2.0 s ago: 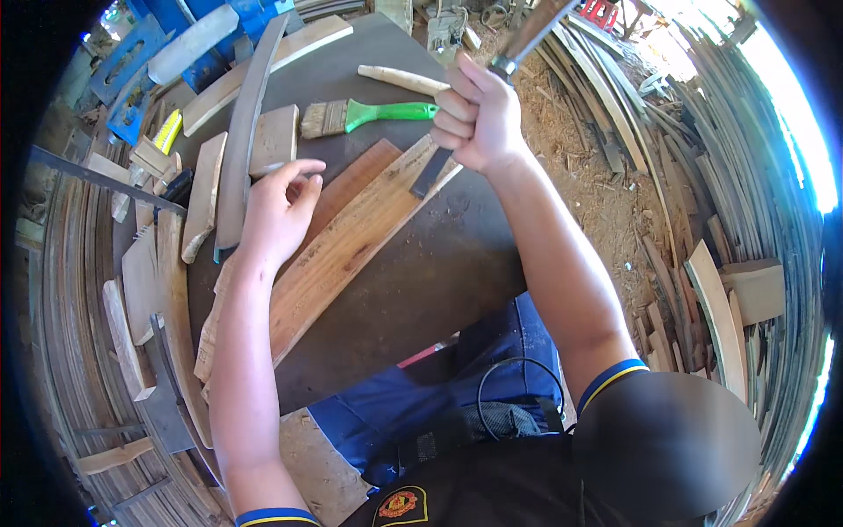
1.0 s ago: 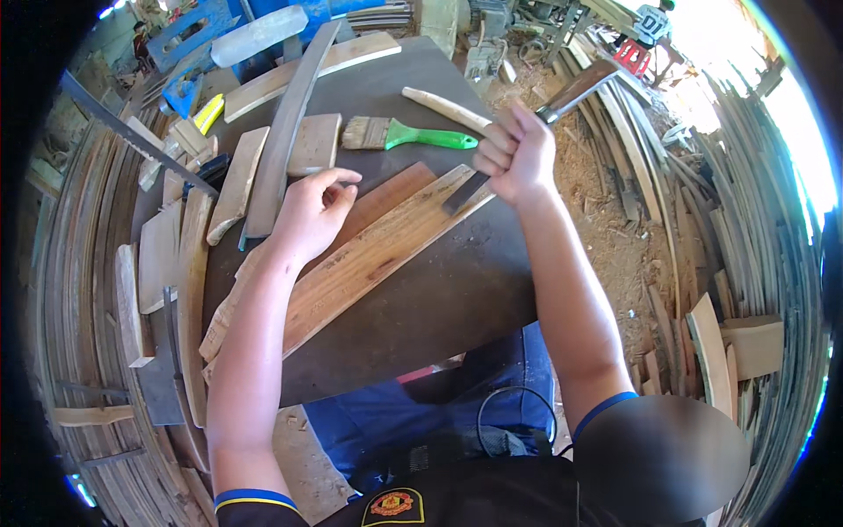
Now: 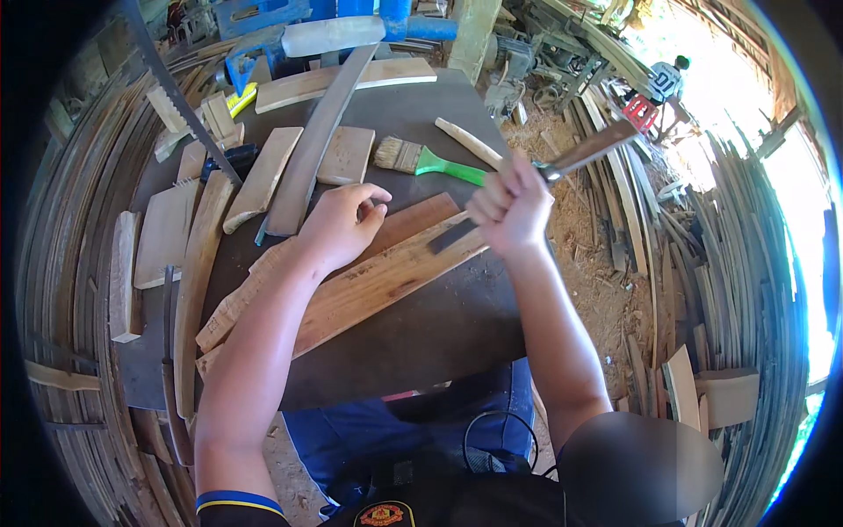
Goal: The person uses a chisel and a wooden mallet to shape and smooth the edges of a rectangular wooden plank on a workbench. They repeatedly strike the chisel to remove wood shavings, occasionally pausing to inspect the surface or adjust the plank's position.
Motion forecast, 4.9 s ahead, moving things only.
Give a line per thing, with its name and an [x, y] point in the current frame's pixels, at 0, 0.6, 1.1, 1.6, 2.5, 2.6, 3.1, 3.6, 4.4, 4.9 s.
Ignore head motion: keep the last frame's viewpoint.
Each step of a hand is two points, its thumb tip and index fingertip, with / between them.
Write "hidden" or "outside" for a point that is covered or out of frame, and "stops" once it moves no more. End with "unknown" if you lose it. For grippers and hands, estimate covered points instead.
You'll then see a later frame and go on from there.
wooden-handled chisel: [537, 179] [568, 185] [559, 182] [535, 184] [523, 182] [533, 185] [533, 186] [532, 190] [498, 200] [479, 187]
right hand: [526, 148]/[523, 191] [559, 153]/[552, 188] [551, 152]/[545, 187] [526, 150]/[525, 197] [511, 156]/[518, 204] [527, 151]/[532, 199] [524, 152]/[529, 200] [526, 152]/[530, 196] [486, 156]/[486, 209] [446, 166]/[446, 212]

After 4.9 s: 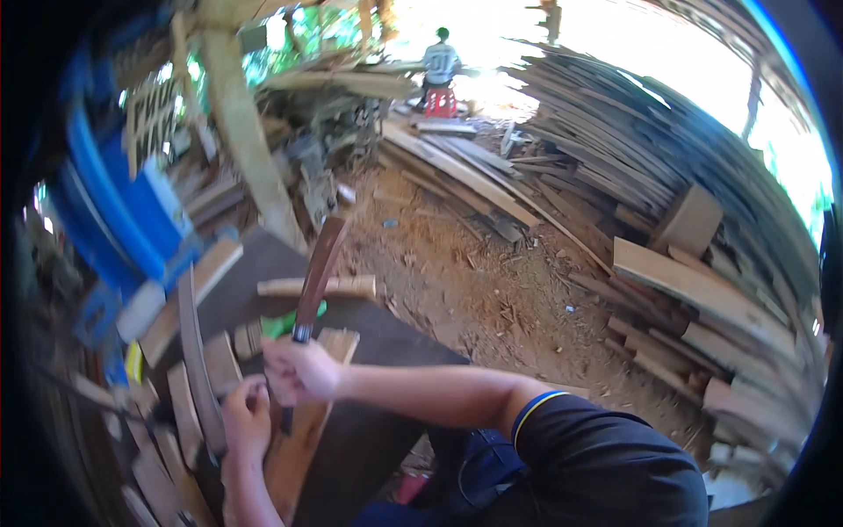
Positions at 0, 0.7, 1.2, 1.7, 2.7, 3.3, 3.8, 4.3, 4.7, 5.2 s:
wooden-handled chisel: [304, 327] [339, 297] [341, 278] [342, 282] [343, 283] [344, 283] [342, 284] [344, 281] [345, 287] [337, 289]
left hand: [265, 391]/[265, 382] [539, 490]/[534, 490] [627, 473]/[619, 471] [636, 471]/[629, 467] [633, 472]/[631, 462] [626, 479]/[627, 464] [652, 440]/[654, 428] [640, 418]/[644, 403] [389, 424]/[392, 377] [269, 436]/[251, 382]
right hand: [271, 333]/[298, 362] [307, 289]/[328, 316] [309, 266]/[330, 292] [311, 267]/[332, 295] [313, 269]/[333, 296] [309, 271]/[331, 298] [313, 268]/[332, 294] [312, 269]/[331, 292] [310, 281]/[332, 298] [301, 287]/[325, 314]

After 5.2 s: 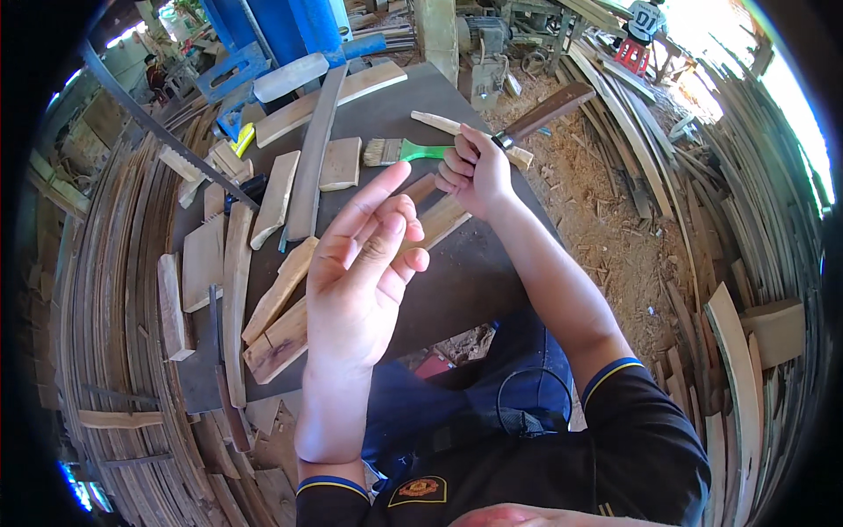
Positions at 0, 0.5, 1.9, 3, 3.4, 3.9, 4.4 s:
wooden-handled chisel: [498, 144] [495, 143] [494, 149] [618, 258] [645, 249] [681, 267] [657, 261]
long light wooden plank with dark knots: [411, 242] [411, 242] [379, 228] [471, 214] [476, 218] [457, 231] [457, 227]
left hand: [392, 221]/[394, 169] [381, 210]/[370, 180] [357, 291]/[320, 254] [452, 256]/[427, 215] [459, 256]/[434, 216] [467, 250]/[441, 209] [475, 239]/[444, 192]
right hand: [464, 125]/[475, 159] [462, 125]/[475, 158] [484, 158]/[500, 162] [605, 250]/[592, 263] [634, 241]/[626, 262] [682, 254]/[670, 274] [638, 251]/[627, 274]

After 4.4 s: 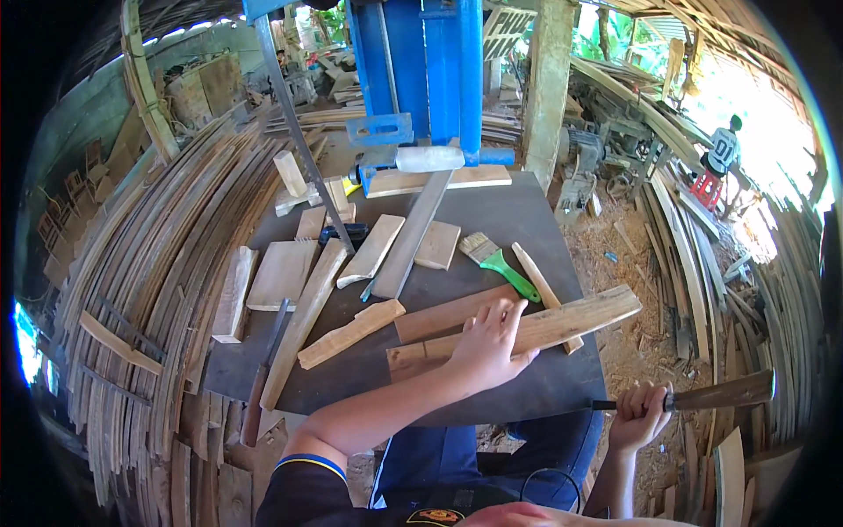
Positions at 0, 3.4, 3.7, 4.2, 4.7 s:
wooden-handled chisel: [677, 401] [664, 403] [676, 387] [669, 378] [666, 286]
right hand: [664, 389]/[649, 407] [690, 385]/[672, 406] [666, 382]/[645, 399] [653, 378]/[631, 394] [652, 281]/[635, 301]

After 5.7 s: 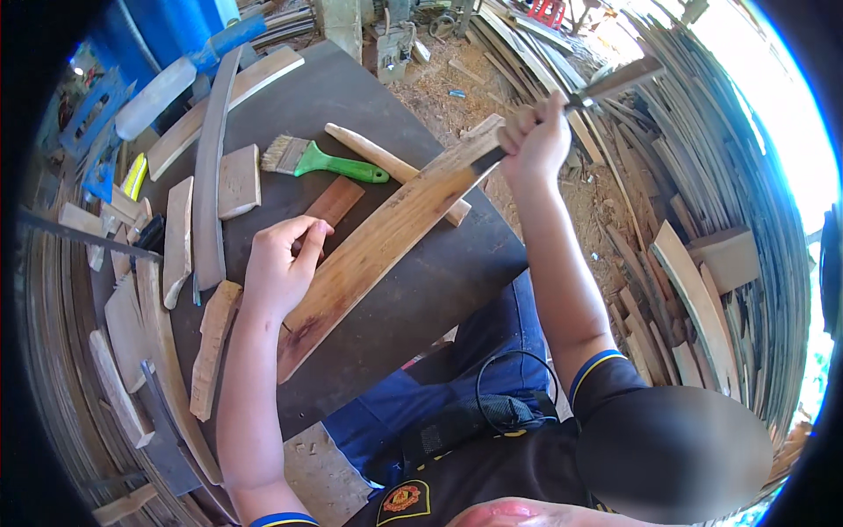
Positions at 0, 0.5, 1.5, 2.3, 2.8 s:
right hand: [554, 92]/[538, 120] [550, 101]/[531, 139] [556, 96]/[538, 128] [558, 76]/[549, 101] [545, 76]/[533, 104]

